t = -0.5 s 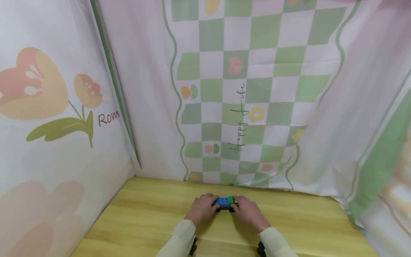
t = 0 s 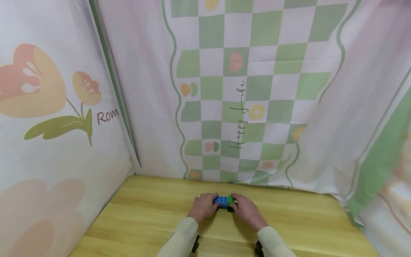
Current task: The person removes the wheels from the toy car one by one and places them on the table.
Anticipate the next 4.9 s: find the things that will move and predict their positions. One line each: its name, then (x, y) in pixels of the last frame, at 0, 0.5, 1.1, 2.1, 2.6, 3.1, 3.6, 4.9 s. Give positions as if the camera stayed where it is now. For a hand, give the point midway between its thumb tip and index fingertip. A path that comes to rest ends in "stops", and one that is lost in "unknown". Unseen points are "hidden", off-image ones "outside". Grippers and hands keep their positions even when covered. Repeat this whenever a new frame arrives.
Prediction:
blue and green toy car: (224, 202) (225, 202) (225, 203) (229, 197) (228, 192) (229, 191) (229, 191) (229, 186)
black toy wheel: (231, 209) (231, 210) (231, 211) (239, 205) (239, 197) (239, 196) (239, 195) (239, 190)
left hand: (227, 199) (228, 200) (229, 202) (241, 197) (241, 190) (243, 187) (242, 185) (242, 180)
right hand: (240, 199) (240, 201) (240, 203) (244, 193) (248, 188) stops

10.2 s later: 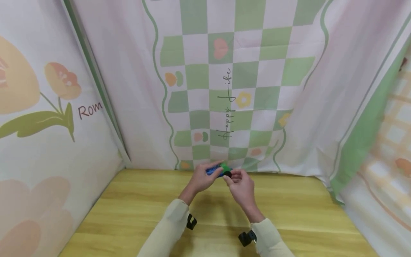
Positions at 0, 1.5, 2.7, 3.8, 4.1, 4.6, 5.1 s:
blue and green toy car: (219, 171) (218, 164) (220, 166) (216, 164) stops
black toy wheel: (227, 174) (227, 167) (228, 170) (257, 190) (256, 194) stops
right hand: (235, 175) (235, 167) (235, 170) (267, 189) (266, 193) (267, 196) (268, 192)

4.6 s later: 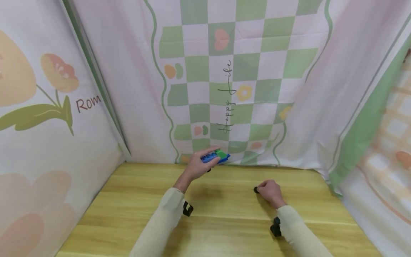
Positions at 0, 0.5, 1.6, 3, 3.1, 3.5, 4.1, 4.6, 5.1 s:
right hand: (267, 189) (268, 185) (237, 161) (238, 158) stops

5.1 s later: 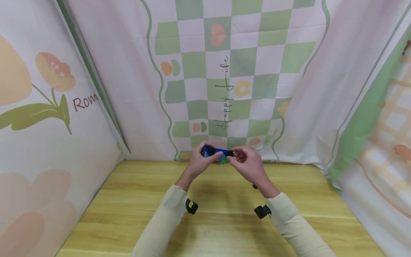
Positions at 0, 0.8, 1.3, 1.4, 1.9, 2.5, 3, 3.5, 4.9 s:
black toy wheel: (229, 154) (229, 155) (228, 157) (228, 157) (229, 159) (229, 160) (229, 161) (228, 160) (264, 185)
black toy wheel: (211, 151) (210, 153) (210, 154) (210, 154) (210, 155) (210, 155) (210, 156) (208, 155) (203, 156)
right hand: (238, 154) (236, 155) (234, 159) (234, 159) (234, 161) (234, 163) (235, 164) (234, 163) (275, 188)

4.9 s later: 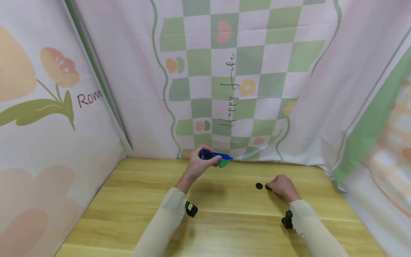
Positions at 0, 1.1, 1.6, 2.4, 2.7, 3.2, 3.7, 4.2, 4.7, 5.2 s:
blue and green toy car: (215, 157) (217, 156) (219, 154) (222, 156) stops
black toy wheel: (206, 155) (216, 150) (227, 154) (232, 157) (232, 159) stops
left hand: (225, 155) (225, 152) (230, 152) (234, 154) stops
right hand: (278, 189) (279, 177) (261, 167) (241, 157) (241, 159) (240, 160) stops

